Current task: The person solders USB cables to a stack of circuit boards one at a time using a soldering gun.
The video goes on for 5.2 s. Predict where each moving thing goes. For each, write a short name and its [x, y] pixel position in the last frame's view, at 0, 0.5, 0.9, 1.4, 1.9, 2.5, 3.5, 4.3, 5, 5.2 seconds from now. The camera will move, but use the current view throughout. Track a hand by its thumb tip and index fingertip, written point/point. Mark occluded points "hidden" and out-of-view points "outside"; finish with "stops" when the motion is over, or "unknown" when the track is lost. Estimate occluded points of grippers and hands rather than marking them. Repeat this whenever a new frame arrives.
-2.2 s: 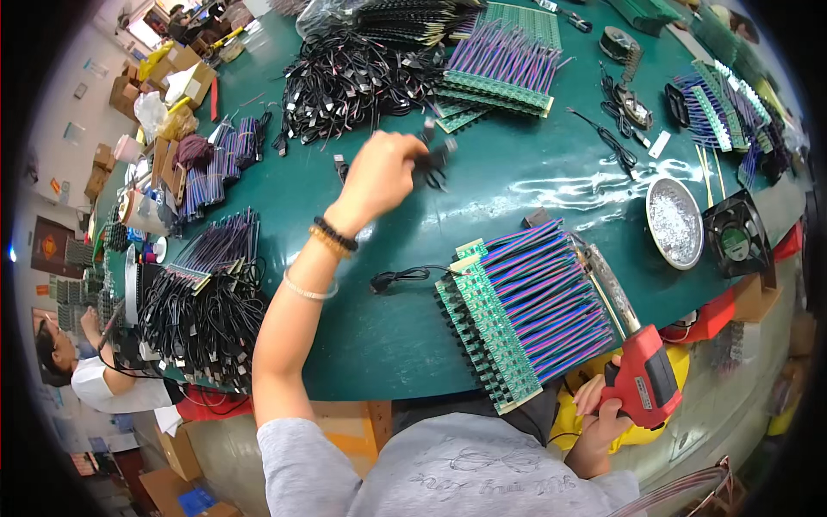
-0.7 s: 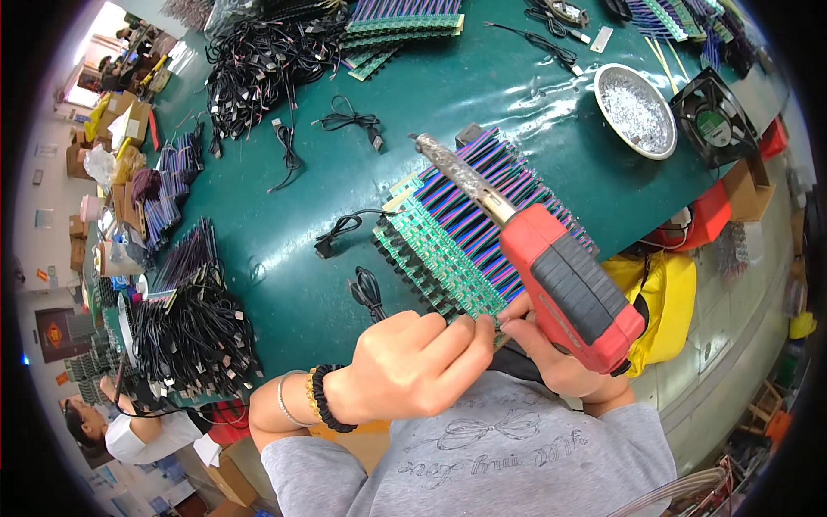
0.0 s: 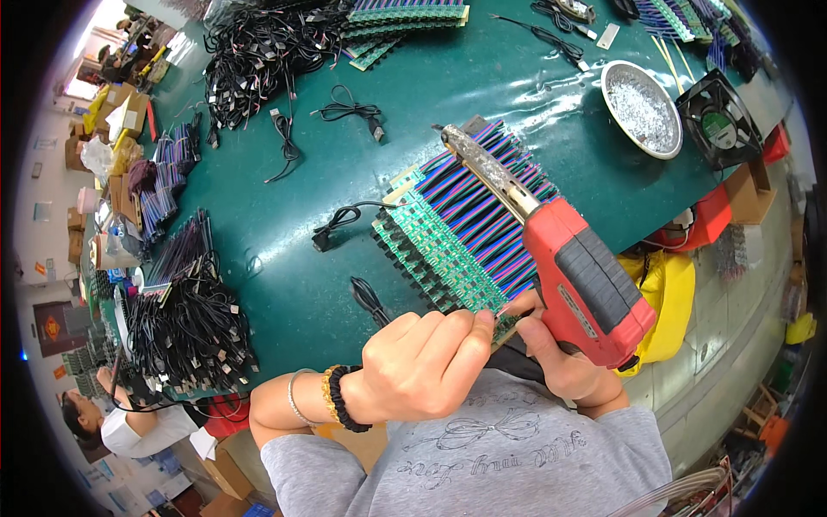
red soldering gun: [566, 248] [618, 263] [632, 290] [605, 295] [611, 297] [596, 266] [591, 257] [624, 308] [623, 307] [609, 319]
black USB cable: [370, 301] [405, 299] [393, 265] [383, 233] [383, 231] [382, 244] [389, 229] [336, 182] stops
left hand: [475, 327]/[478, 318] [486, 341]/[482, 342] [393, 218]/[386, 217] [399, 219]/[389, 218] [398, 220]/[389, 216] [404, 220]/[407, 211] [409, 222]/[400, 217] [386, 237]/[406, 220] [375, 227]/[401, 218] [374, 229]/[402, 217]
right hand: [513, 341]/[504, 312] [527, 344]/[521, 328] [620, 368]/[586, 289] [575, 349]/[566, 323] [567, 347]/[568, 325] [581, 356]/[548, 268] [570, 335]/[553, 257] [622, 396]/[581, 312] [617, 400]/[581, 313] [598, 391]/[576, 359]

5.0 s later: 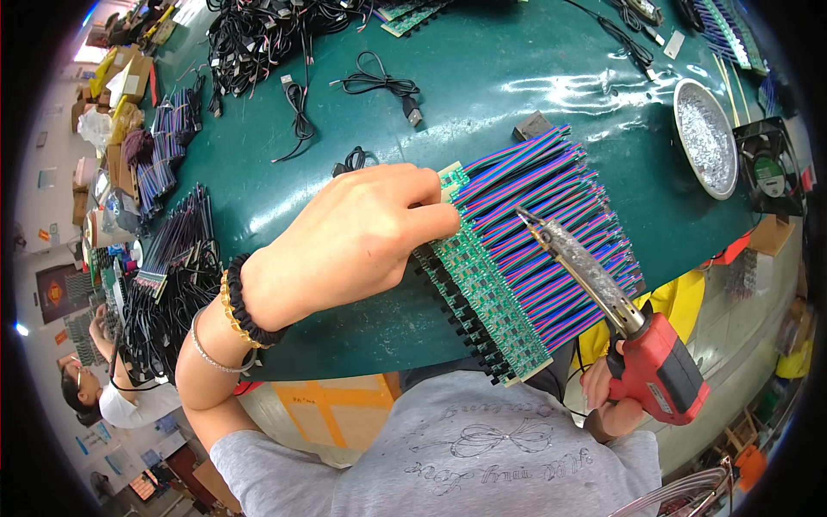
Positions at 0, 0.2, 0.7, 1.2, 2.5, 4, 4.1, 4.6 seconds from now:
red soldering gun: [650, 346] [631, 350] [610, 340] [622, 335] [763, 238] [678, 282] [657, 269] [580, 270]
black USB cable: [301, 120] [301, 120] [301, 120] [301, 120] [301, 120] [405, 329] [430, 337] [400, 313]
left hand: [403, 232]/[437, 227] [403, 234]/[438, 226] [403, 240]/[440, 227] [410, 237]/[441, 227] [452, 460]/[481, 432] [450, 317]/[448, 300] [485, 326]/[483, 312] [505, 344]/[494, 338]
right hand: [625, 438]/[608, 344] [607, 420]/[593, 386] [579, 397]/[581, 401] [579, 387]/[580, 383] [743, 250]/[736, 245] [598, 346]/[628, 273] [582, 340]/[606, 276] [525, 345]/[559, 282]

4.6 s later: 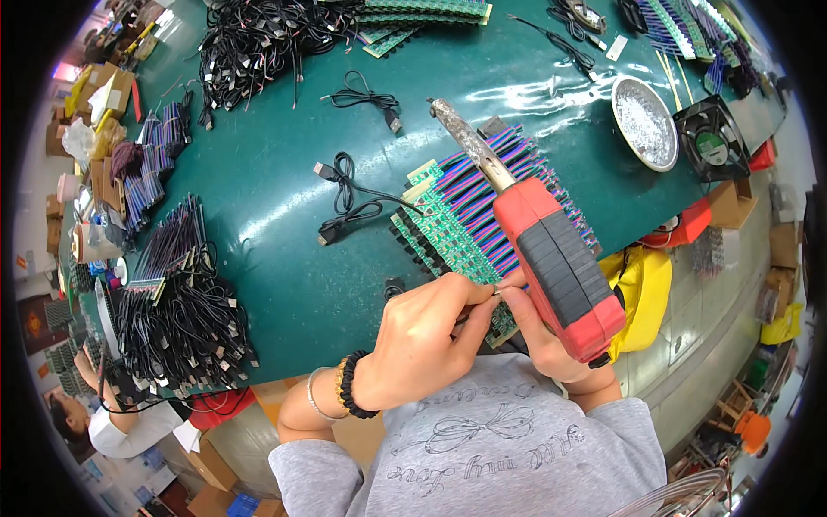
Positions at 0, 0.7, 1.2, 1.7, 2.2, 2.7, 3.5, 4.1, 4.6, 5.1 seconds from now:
red soldering gun: [543, 239] [614, 211] [631, 298] [606, 327] [601, 329] [618, 303] [603, 256] [609, 339] [591, 340] [622, 293]
black USB cable: [394, 290] [428, 291] [406, 240] [405, 240] [406, 240] [331, 228] [337, 231] [341, 239] [342, 240] [334, 243]
left hand: [488, 305]/[479, 298] [513, 314]/[520, 306] [420, 223]/[410, 222] [424, 227]/[415, 223] [424, 225]/[414, 223] [422, 234]/[418, 226] [435, 239]/[432, 228] [434, 239]/[430, 234] [433, 240]/[429, 233] [439, 231]/[435, 228]
right hand: [505, 310]/[526, 251] [551, 306]/[559, 230] [626, 367]/[587, 298] [575, 381]/[572, 377] [568, 367]/[566, 350] [587, 366]/[568, 329] [584, 324]/[558, 257] [576, 395]/[572, 392] [572, 376]/[571, 376] [620, 363]/[579, 300]

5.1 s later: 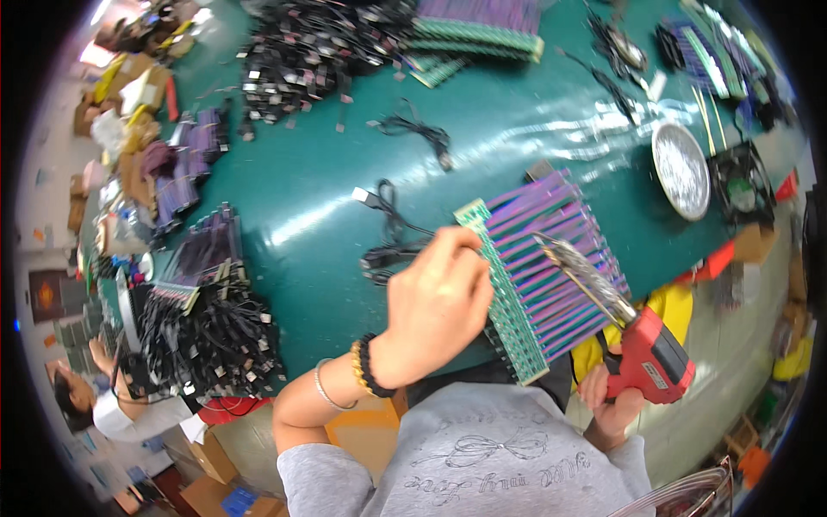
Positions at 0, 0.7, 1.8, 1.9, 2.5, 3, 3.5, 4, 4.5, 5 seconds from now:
red soldering gun: [646, 339] [662, 327] [602, 294] [614, 295] [623, 376] [612, 376] [642, 355] [659, 359] [617, 377] [621, 378]
black USB cable: [379, 274] [421, 306] stops
black USB cable: [413, 128] [368, 116] hidden hidden hidden [464, 275] [427, 254] [389, 231] [380, 233] [376, 233]
left hand: [482, 270]/[478, 268] [351, 126]/[343, 121] [509, 337]/[517, 326] [500, 324]/[506, 312] [474, 270]/[471, 260] [472, 271]/[470, 262] [472, 269]/[473, 262] [470, 272]/[479, 266] [469, 273]/[472, 270] [472, 269]/[472, 269]
right hand: [637, 405]/[605, 342] [657, 377]/[632, 324] [545, 368]/[544, 353] [555, 365]/[553, 351] [592, 422]/[592, 423] [590, 413]/[592, 418] [629, 417]/[603, 355] [650, 418]/[624, 352] [590, 426]/[588, 424] [587, 426]/[591, 425]

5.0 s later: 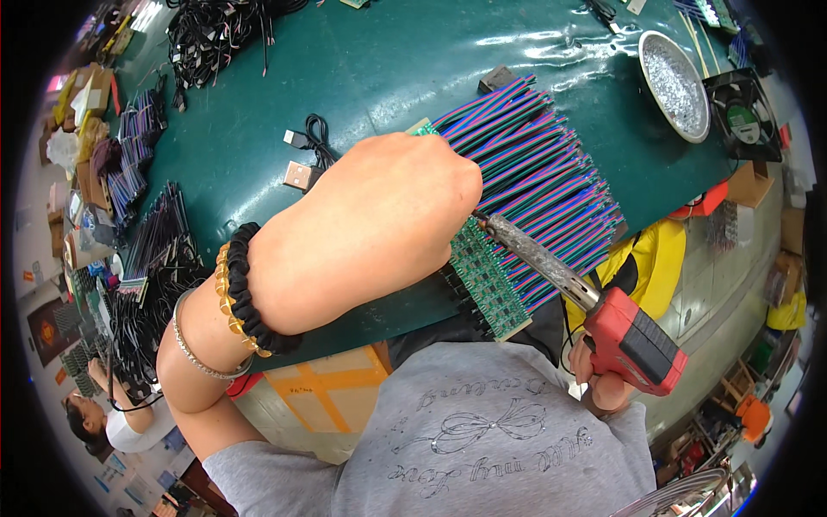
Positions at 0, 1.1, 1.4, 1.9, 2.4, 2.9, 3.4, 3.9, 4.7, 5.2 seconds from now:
red soldering gun: [619, 323] [612, 323] [641, 306] [634, 309] [652, 265] [679, 239] [687, 225] [685, 258] [663, 287] [655, 319]
black USB cable: [304, 177] [306, 179] [315, 175] [314, 242] [357, 244] [357, 244] [357, 244] hidden hidden hidden
pile of black USB cables: [225, 26] [225, 26] [225, 26] [225, 26] [225, 26] [258, 15] [308, 33] [296, 53] stops
black USB cable: hidden hidden hidden hidden hidden hidden hidden hidden [382, 250] [324, 291]
left hand: [421, 204]/[422, 204] [429, 205]/[417, 206] [424, 208]/[423, 205] [423, 225]/[429, 204] [252, 42]/[196, 28] outside/[203, 4] [226, 27]/[232, 38] [247, 13]/outside [382, 174]/[368, 162] [457, 264]/[452, 257]
right hand: [584, 377]/[588, 377] [572, 374]/[579, 371] [624, 378]/[591, 317] [644, 378]/[603, 294] [655, 326]/[626, 267] [692, 275]/[664, 221] [689, 288]/[652, 226] [678, 317]/[650, 257] [645, 354]/[619, 276] [595, 377]/[609, 311]

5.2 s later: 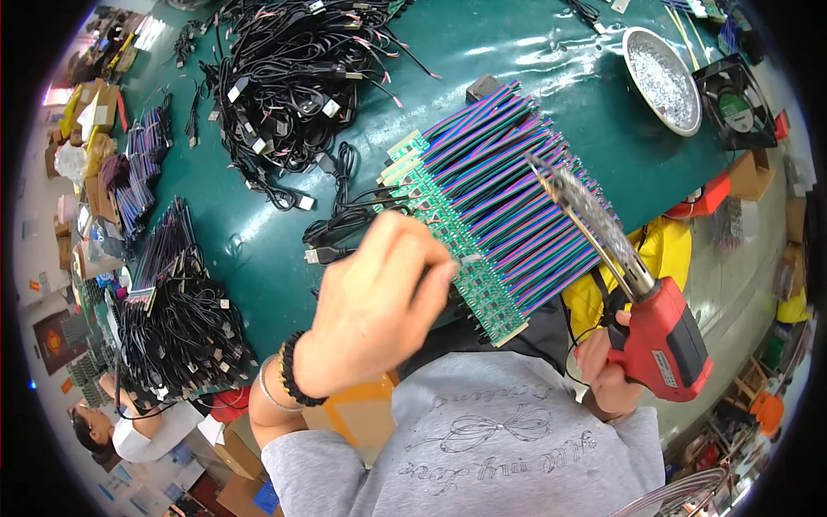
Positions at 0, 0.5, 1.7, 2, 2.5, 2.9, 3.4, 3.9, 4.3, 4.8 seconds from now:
red soldering gun: [656, 317] [600, 259] [562, 238] [588, 202] [602, 227] [646, 312] [619, 322] [631, 333] [625, 332] [612, 336]
black USB cable: [319, 296] [366, 306] hidden hidden hidden [307, 274] [305, 270] [305, 268] [305, 266] [301, 258]
left hand: [449, 268]/[443, 261] [487, 324]/[494, 315] [495, 313]/[490, 303] [496, 311]/[484, 308] [479, 321]/[481, 316] [429, 235]/[417, 234] [423, 238]/[416, 233] [428, 235]/[419, 231] stops
right hand: [597, 379]/[609, 312] [525, 330]/[529, 307] [542, 281]/[558, 270] [542, 277]/[566, 220] [557, 291]/[568, 272] [641, 385]/[610, 306] [591, 374]/[596, 380] [594, 374]/[599, 369] [596, 384]/[595, 382] [591, 377]/[594, 378]

